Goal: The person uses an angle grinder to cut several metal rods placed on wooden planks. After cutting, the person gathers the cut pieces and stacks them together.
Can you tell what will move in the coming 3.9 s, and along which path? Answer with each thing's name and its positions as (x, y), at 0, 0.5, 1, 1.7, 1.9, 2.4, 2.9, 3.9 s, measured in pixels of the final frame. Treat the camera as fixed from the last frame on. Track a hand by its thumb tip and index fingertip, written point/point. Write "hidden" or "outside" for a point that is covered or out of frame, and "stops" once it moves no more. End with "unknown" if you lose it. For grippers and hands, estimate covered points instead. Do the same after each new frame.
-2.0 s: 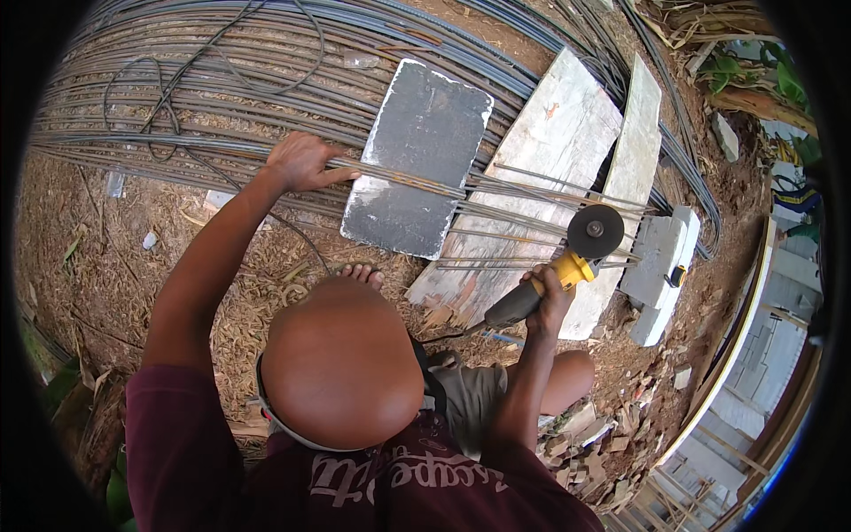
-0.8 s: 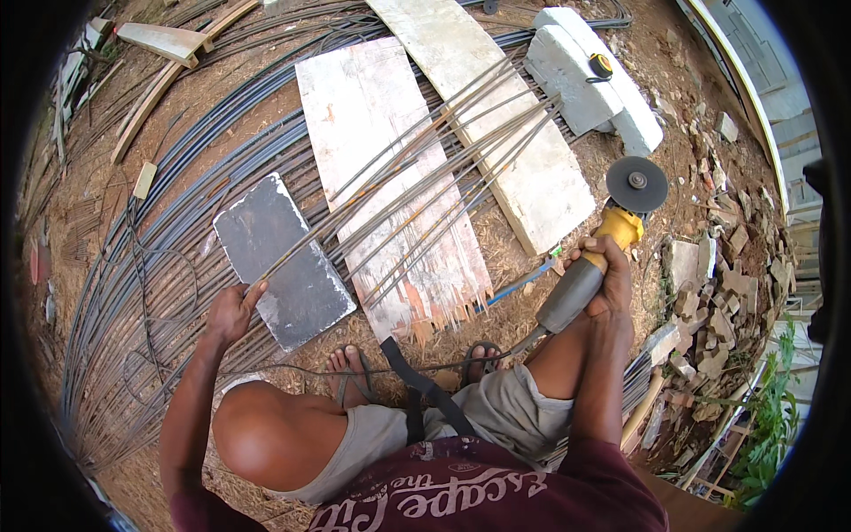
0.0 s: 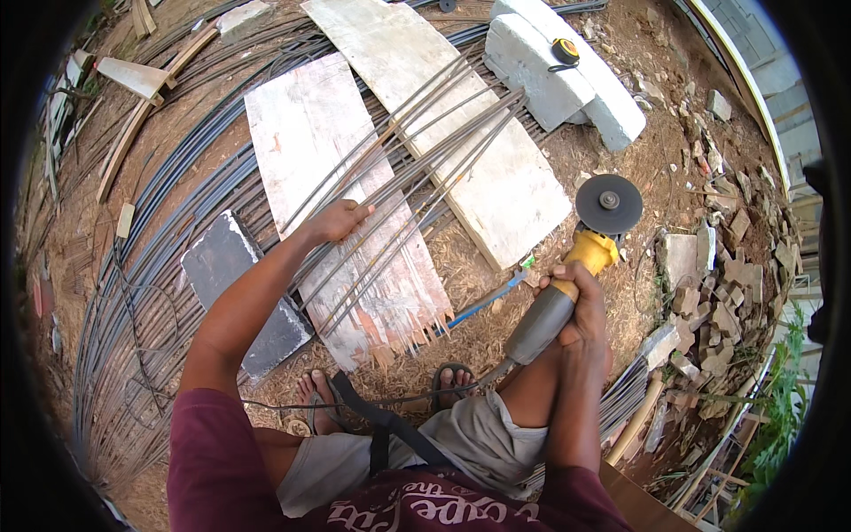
yellow angle grinder: (585, 259) (579, 247) (551, 237) (373, 290) (357, 303) (351, 302) (360, 292) (360, 292)
bunch of long metal rods: (282, 265) (286, 265) (267, 303) (266, 315) (266, 315) (265, 315) (259, 318) (258, 319)
left hand: (374, 205)/(356, 227) (385, 194)/(367, 219) (356, 212)/(341, 210) (236, 351)/(231, 356) stops
right hand: (560, 267)/(557, 269) (555, 257)/(553, 258) (523, 254)/(528, 248) (364, 320)/(366, 296) (352, 329)/(351, 304) (347, 326)/(346, 304) (358, 316)/(355, 295) (355, 316)/(354, 296)

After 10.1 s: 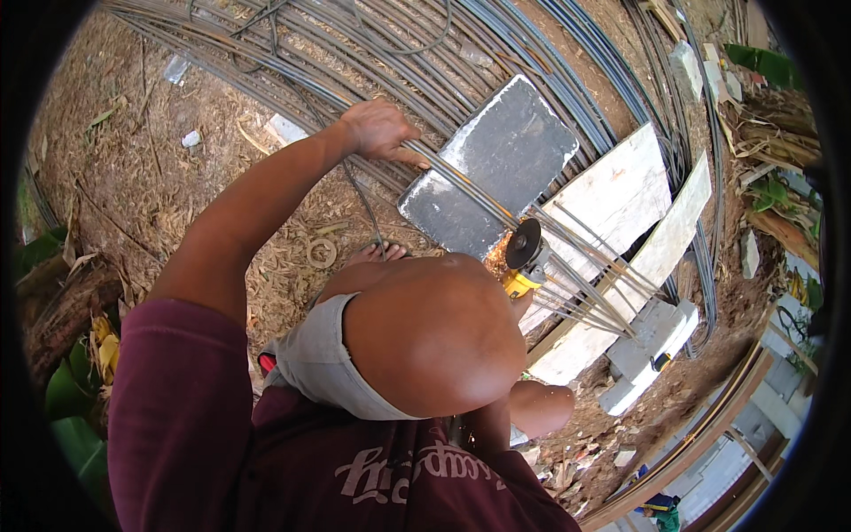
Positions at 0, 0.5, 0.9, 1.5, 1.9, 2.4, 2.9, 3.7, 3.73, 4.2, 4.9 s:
yellow angle grinder: (519, 283) (516, 287) (518, 283) (518, 285) (518, 283) (520, 280) (520, 281) (519, 281) (520, 281) (552, 297) (556, 274)
bunch of long metal rods: (463, 184) (463, 185) (462, 184) (460, 184) (460, 184) (460, 183) (460, 183) (460, 182) (461, 183) (461, 186) (449, 164)
left hand: (423, 167)/(390, 141) (423, 166)/(392, 143) (422, 167)/(395, 140) (422, 165)/(391, 142) (422, 168)/(398, 139) (421, 166)/(396, 139) (421, 167)/(390, 142) (421, 166)/(394, 141) (421, 167)/(395, 141) (418, 163)/(406, 129) (465, 277)/(466, 247)
right hand: (492, 279)/(513, 272) (489, 287)/(506, 278) (494, 278)/(515, 273) (495, 285)/(512, 276) (495, 283)/(511, 275) (495, 279)/(517, 269) (497, 281)/(517, 271) (494, 283)/(514, 273) (495, 283)/(514, 273) (532, 289)/(538, 286) (548, 253)/(549, 256)

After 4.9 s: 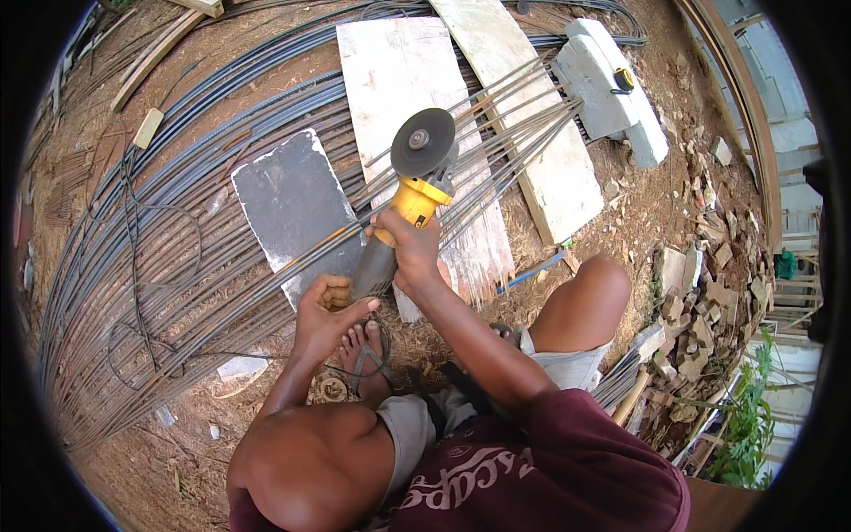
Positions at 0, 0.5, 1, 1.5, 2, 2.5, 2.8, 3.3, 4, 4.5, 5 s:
yellow angle grinder: (408, 209) (365, 219) (303, 220) (267, 220) (208, 140) (241, 137) stops
bundle of short metal rods: (497, 177) (497, 177) (497, 177) (497, 177) (495, 188) (485, 194) stops
left hand: (373, 303)/(352, 287) (366, 301)/(352, 279) (333, 299)/(328, 273) (304, 282)/(306, 266) (237, 185)/(224, 179) (261, 179)/(248, 174) stops
right hand: (378, 214)/(386, 211) (337, 237)/(347, 218) (284, 245)/(301, 224) (268, 253)/(287, 214) (511, 184)/(506, 186) (509, 200)/(504, 204) (509, 179)/(505, 183) (500, 183)/(496, 183) stops

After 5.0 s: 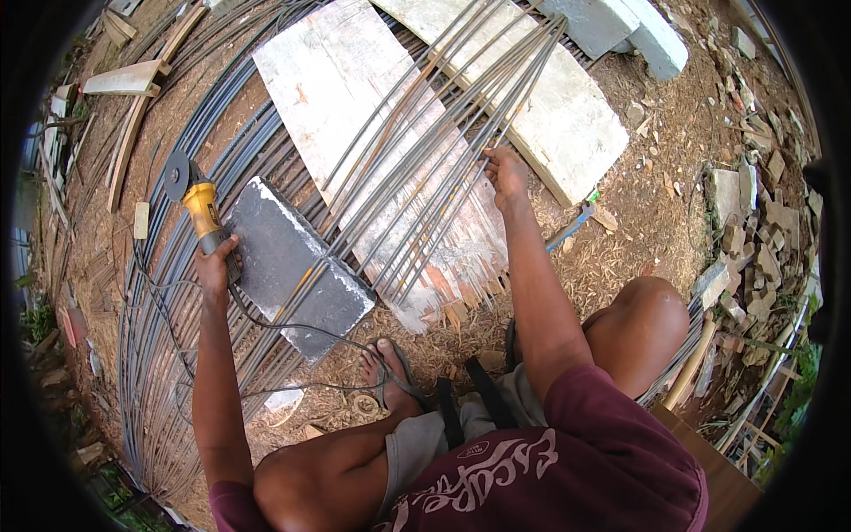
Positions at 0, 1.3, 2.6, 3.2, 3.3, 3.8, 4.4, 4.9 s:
right hand: (490, 149)/(487, 148) (487, 146)/(482, 152) (454, 126)/(522, 141) (457, 129)/(522, 133) (451, 128)/(521, 132) (445, 131)/(518, 128) (433, 111)/(509, 111) (438, 118)/(503, 111)

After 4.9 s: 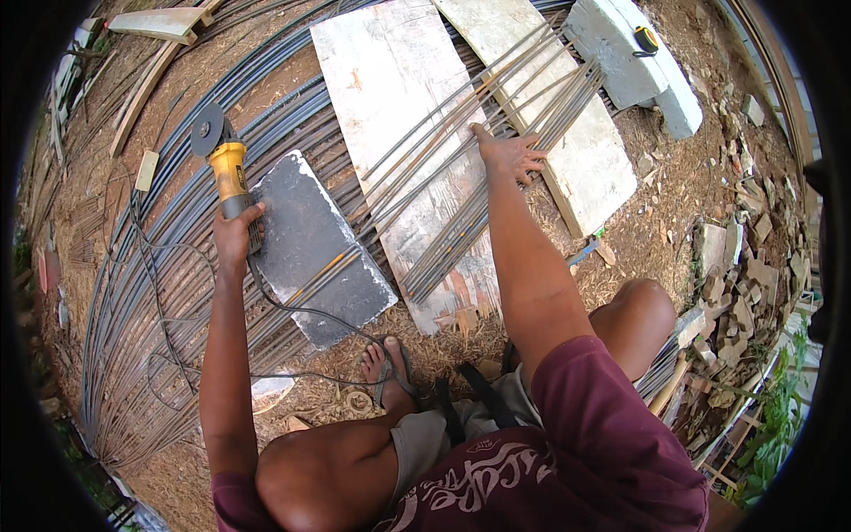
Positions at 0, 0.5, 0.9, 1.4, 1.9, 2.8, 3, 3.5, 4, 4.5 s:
yellow angle grinder: (229, 172) (228, 171) (227, 173) (217, 172) (222, 160) hidden hidden (229, 161) (243, 168) (294, 181)
bundle of short metal rods: (508, 178) (512, 176) (526, 182) (584, 256) (769, 396) (605, 450) (599, 435) (612, 411) hidden hidden
left hand: (262, 206)/(248, 206) (260, 205)/(247, 205) (258, 205)/(246, 204) (242, 207)/(237, 207) (301, 189)/(293, 190) (321, 186)/(311, 178) (313, 192)/(301, 182) (243, 214)/(229, 202) (269, 211)/(248, 197) (331, 266)/(304, 218)
right hand: (478, 135)/(537, 141) (501, 157)/(545, 167) (522, 164)/(523, 165) (601, 220)/(595, 245) unknown

